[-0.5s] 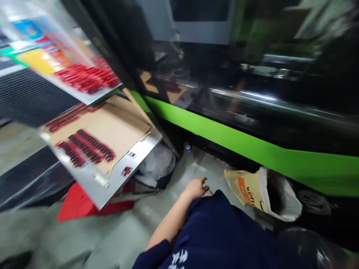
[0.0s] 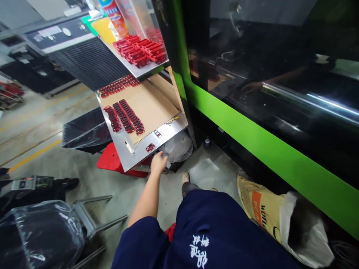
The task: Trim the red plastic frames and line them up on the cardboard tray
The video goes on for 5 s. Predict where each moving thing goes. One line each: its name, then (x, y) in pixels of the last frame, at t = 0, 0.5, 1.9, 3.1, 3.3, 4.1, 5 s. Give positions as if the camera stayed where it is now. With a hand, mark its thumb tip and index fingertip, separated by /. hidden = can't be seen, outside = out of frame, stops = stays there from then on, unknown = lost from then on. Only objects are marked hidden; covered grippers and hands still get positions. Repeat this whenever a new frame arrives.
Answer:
red and black plastic frame: (150, 148) hidden (114, 119) (113, 117) (114, 119) (103, 115) (110, 127)
yellow-handled trimming knife: hidden hidden (129, 122) (128, 123) (127, 123) (126, 118) (143, 123)
left hand: (169, 157)/(166, 152) (147, 148)/(151, 144) (129, 132)/(124, 122) (130, 131)/(125, 123) (130, 133)/(125, 124) (119, 131)/(114, 126) (120, 129)/(115, 133)

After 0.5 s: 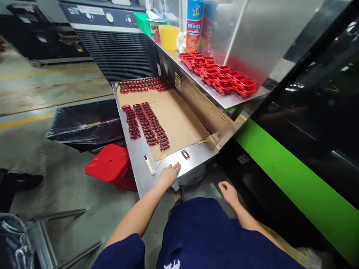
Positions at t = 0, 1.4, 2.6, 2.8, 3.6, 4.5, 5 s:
red and black plastic frame: hidden (176, 142) (175, 140) (175, 141) (166, 136) (137, 135) (140, 131)
yellow-handled trimming knife: hidden (187, 146) (186, 148) (185, 148) (183, 141) (193, 147) (191, 149)
left hand: (178, 171)/(181, 166) (183, 159)/(175, 143) (184, 158)/(175, 143) (184, 160)/(175, 145) (174, 156)/(163, 146) (143, 138)/(134, 141) (188, 153)/(185, 148)
right hand: (216, 175)/(217, 173) (188, 151)/(186, 151) (186, 151)/(184, 153) (185, 151)/(184, 153) (186, 143)/(186, 142) (194, 144)/(194, 149) (191, 147)/(192, 152)

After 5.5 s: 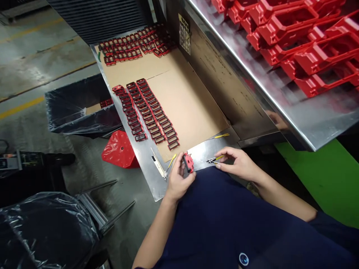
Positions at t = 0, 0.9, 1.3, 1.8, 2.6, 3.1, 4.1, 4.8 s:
red and black plastic frame: (187, 164) (189, 180) (188, 182) (188, 184) (190, 185) (181, 183) (143, 145) (142, 140)
yellow-handled trimming knife: (215, 159) (204, 181) (206, 182) (206, 183) (204, 186) (199, 179) (214, 170) (218, 156)
left hand: (195, 170)/(184, 152) (198, 193)/(184, 168) (201, 192)/(185, 168) (200, 191)/(184, 169) (200, 197)/(186, 171) (194, 194)/(177, 176) (149, 145)/(139, 144) (153, 142)/(148, 138)
right hand: (216, 166)/(215, 158) (202, 193)/(201, 191) (207, 193)/(207, 191) (207, 194)/(206, 192) (205, 196)/(202, 195) (203, 182)/(205, 180) (216, 171)/(213, 171) (214, 158)/(214, 154)

